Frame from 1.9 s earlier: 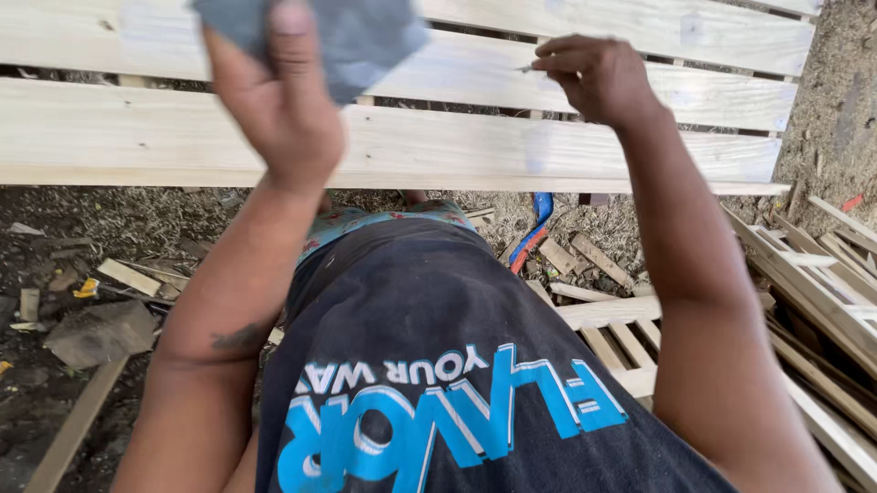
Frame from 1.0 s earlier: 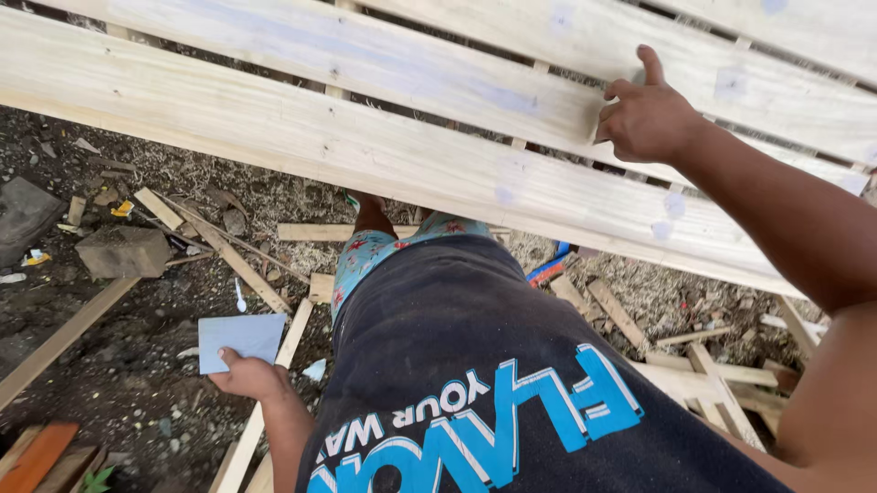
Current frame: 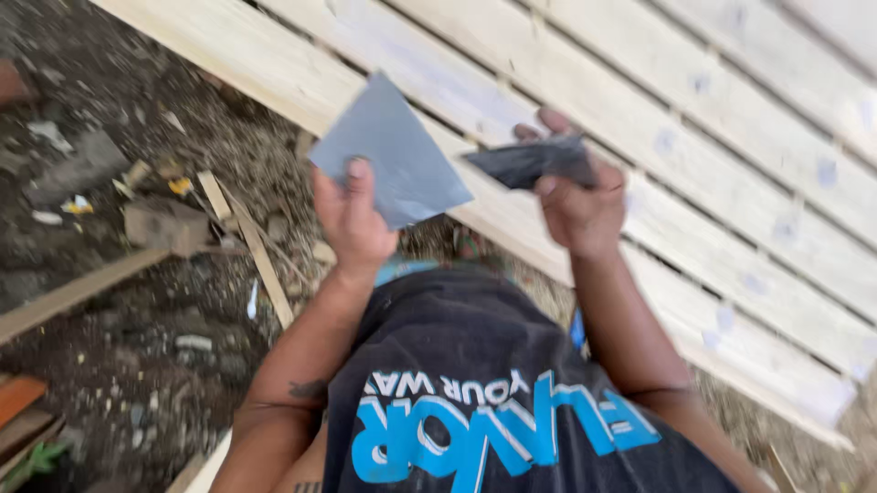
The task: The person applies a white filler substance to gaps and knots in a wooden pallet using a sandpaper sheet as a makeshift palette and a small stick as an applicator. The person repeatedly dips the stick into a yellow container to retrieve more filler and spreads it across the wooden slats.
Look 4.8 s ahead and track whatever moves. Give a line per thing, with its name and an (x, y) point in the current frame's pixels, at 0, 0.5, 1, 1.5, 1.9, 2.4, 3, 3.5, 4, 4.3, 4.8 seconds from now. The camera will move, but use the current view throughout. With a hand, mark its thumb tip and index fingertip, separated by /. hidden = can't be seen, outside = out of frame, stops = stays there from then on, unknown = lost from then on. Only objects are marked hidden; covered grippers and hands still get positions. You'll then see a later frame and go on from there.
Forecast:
larger gray metal scraper sheet: (389, 155) (196, 57) (199, 39) (164, 33) outside outside outside outside outside outside outside
smaller gray metal scraper sheet: (532, 162) (302, 104) outside outside outside outside outside outside outside outside outside
left hand: (343, 170)/(337, 142) (146, 56)/(154, 31) (163, 21)/(180, 14) (156, 26)/(182, 47) outside outside outside outside outside outside outside
right hand: (541, 189)/(557, 143) (329, 125)/(292, 78) outside outside outside outside outside outside outside outside outside

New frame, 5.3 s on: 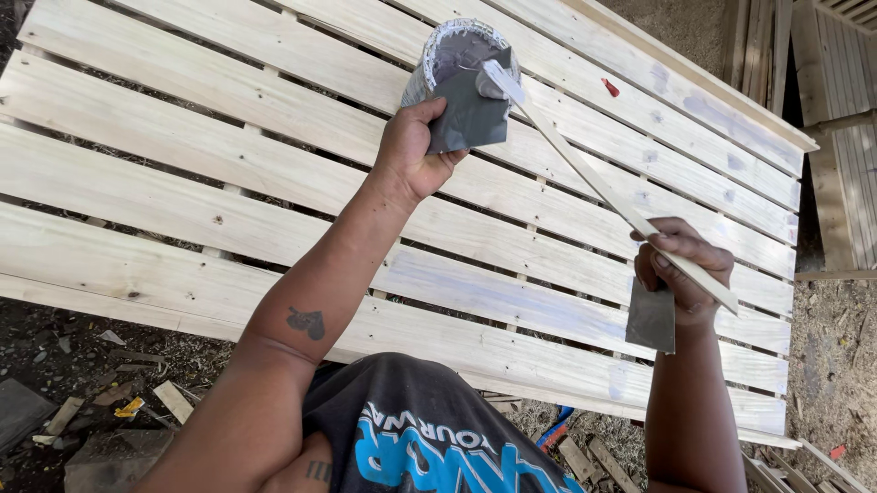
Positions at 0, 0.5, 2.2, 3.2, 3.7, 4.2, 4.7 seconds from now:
larger gray metal scraper sheet: (470, 111) (463, 119) (515, 198) (475, 244) (476, 244) (513, 220) (551, 261)
smaller gray metal scraper sheet: (652, 314) (634, 296) (655, 295) hidden hidden (670, 142) (621, 277)
long wooden stick: (607, 193) (591, 162) (516, 89) stops
left hand: (443, 100)/(460, 98) (432, 107)/(448, 106) (503, 202)/(512, 171) (458, 243)/(459, 229) (459, 242)/(461, 228) (505, 240)/(495, 213) (536, 289)/(534, 252)
right hand: (666, 255)/(666, 240) (652, 242)/(655, 221) (638, 229)/(610, 217) unknown

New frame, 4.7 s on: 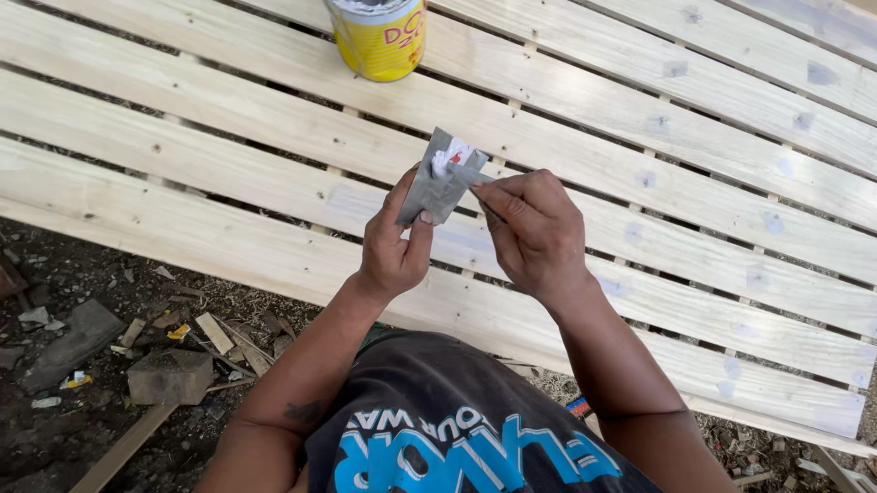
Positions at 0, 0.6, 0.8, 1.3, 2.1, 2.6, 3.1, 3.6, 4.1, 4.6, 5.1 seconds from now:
larger gray metal scraper sheet: (441, 178) (276, 305) (249, 338) (165, 379) (175, 394) (173, 383) (189, 373) (217, 366) (191, 372) (171, 375) (149, 384)
smaller gray metal scraper sheet: (482, 185) (285, 370) (224, 430) (162, 441) (179, 438) (201, 414) (247, 422) (190, 481) (177, 449) (191, 447) (187, 457)
left hand: (424, 212)/(418, 166) (277, 336)/(224, 319) (255, 363)/(190, 359) (194, 408)/(107, 424) (188, 409)/(96, 423) (184, 402)/(106, 403) (191, 409)/(134, 380) (211, 399)/(153, 376) (203, 407)/(130, 396) (176, 408)/(132, 375) (129, 431)/(100, 374)
right hand: (487, 200)/(478, 183) (312, 383)/(277, 379) (260, 443)/(217, 452) (208, 459)/(156, 468) (225, 457)/(177, 473) (235, 433)/(180, 432) (269, 429)/(225, 426) (234, 481)/outside (216, 459)/(156, 479) (230, 455)/(151, 463) (232, 470)/(143, 483)

